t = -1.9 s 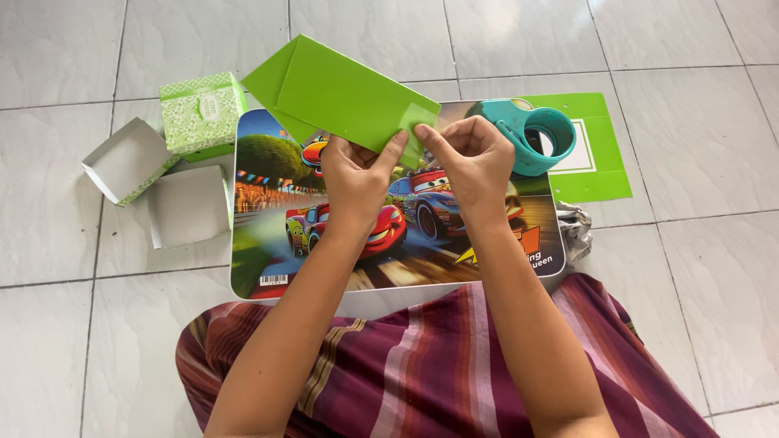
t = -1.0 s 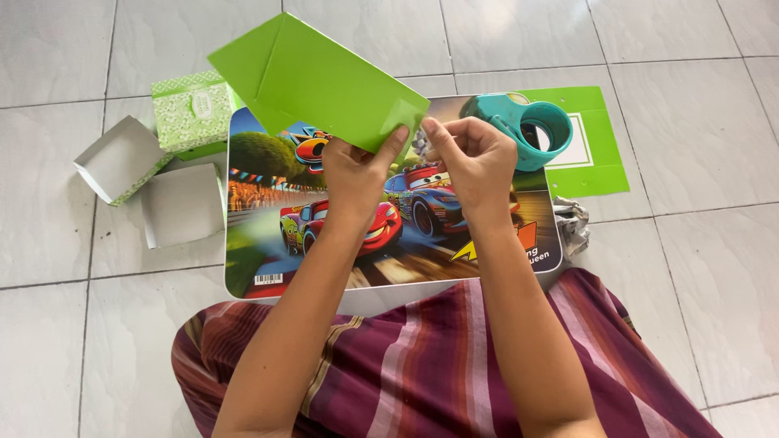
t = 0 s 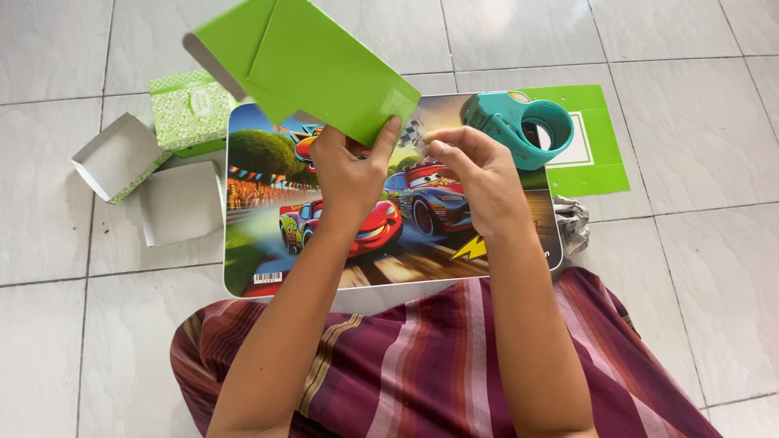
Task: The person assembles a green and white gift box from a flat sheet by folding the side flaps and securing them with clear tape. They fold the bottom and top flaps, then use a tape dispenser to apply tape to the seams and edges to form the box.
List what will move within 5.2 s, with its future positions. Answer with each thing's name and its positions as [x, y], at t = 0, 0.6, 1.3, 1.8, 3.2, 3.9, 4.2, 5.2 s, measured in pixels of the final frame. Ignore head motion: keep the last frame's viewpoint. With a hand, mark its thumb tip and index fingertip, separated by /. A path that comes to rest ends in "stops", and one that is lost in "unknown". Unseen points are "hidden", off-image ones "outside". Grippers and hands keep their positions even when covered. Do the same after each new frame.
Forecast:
green cardboard box: [314, 71] [348, 91] [378, 100] [382, 98] [384, 99] [386, 109] [368, 130] [387, 179]
left hand: [394, 120]/[380, 118] [392, 124]/[388, 110] [387, 160]/[383, 109] [389, 148]/[394, 125] [390, 160]/[401, 102] [394, 184]/[368, 97] [387, 213]/[396, 122] [315, 142]/[311, 126]
right hand: [439, 148]/[432, 141] [414, 152]/[405, 140] [415, 149]/[412, 146] [419, 151]/[414, 148] [405, 163]/[414, 113] [392, 153]/[409, 120] [406, 147]/[459, 76] [428, 125]/[420, 98]

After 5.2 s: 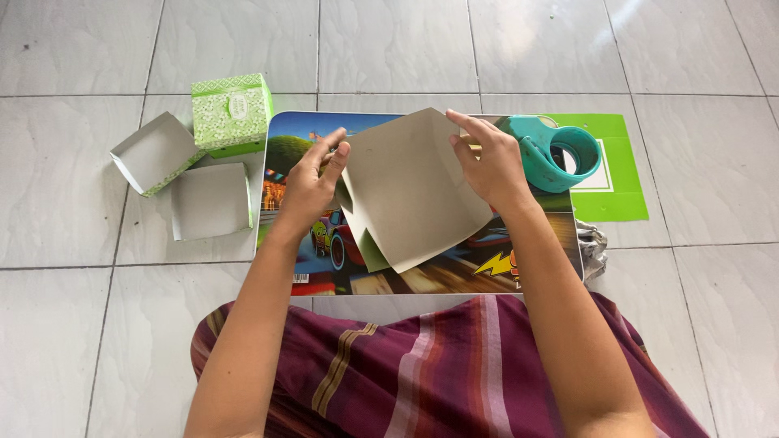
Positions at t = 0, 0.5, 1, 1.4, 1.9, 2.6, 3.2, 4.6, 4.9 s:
green cardboard box: [411, 189] [413, 197] [392, 195] [414, 127] [414, 120] [415, 119] [409, 164] [384, 143] [385, 142]
left hand: [346, 149]/[341, 134] [348, 173]/[352, 153] [473, 217]/[448, 148] [428, 190]/[445, 126] [428, 183]/[438, 140] [443, 189]/[443, 114] [327, 205]/[373, 180] [415, 209]/[414, 171] [414, 205]/[414, 182]
right hand: [454, 139]/[449, 113] [464, 156]/[462, 135] [487, 146]/[462, 159] [475, 176]/[471, 152] [440, 177]/[439, 156] [429, 224]/[441, 147] [474, 136]/[476, 122] [435, 192]/[486, 129] [440, 193]/[479, 133]

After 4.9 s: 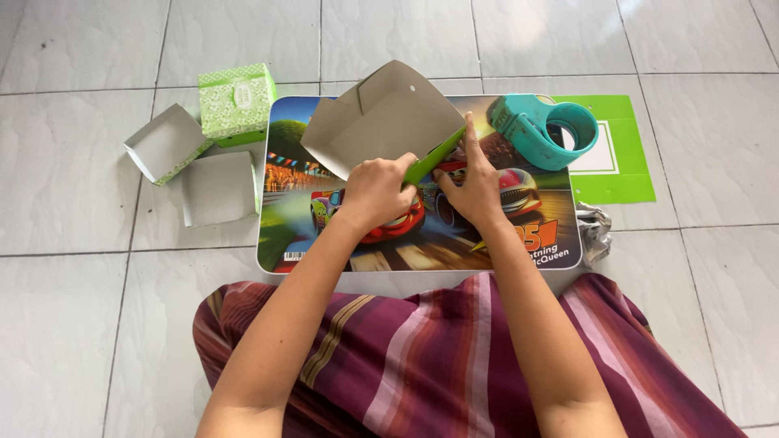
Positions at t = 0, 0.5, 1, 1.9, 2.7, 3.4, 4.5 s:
green cardboard box: [382, 125] [415, 105] [412, 97] [428, 121] [414, 111] [421, 112] [419, 124]
teal tape dispenser: [545, 129] [545, 129] [545, 129] [545, 129] [545, 129] [530, 117] [532, 127]
left hand: [412, 187]/[412, 164] [440, 164]/[439, 149] [409, 138]/[408, 122] [418, 162]/[422, 131] [421, 153]/[426, 139] [427, 122]/[417, 110] [476, 101]/[484, 90]
right hand: [439, 176]/[475, 113] [457, 154]/[496, 104] [422, 167]/[456, 103] [433, 161]/[434, 139] [511, 106]/[519, 90] [540, 131]/[526, 133] [561, 150]/[534, 149]

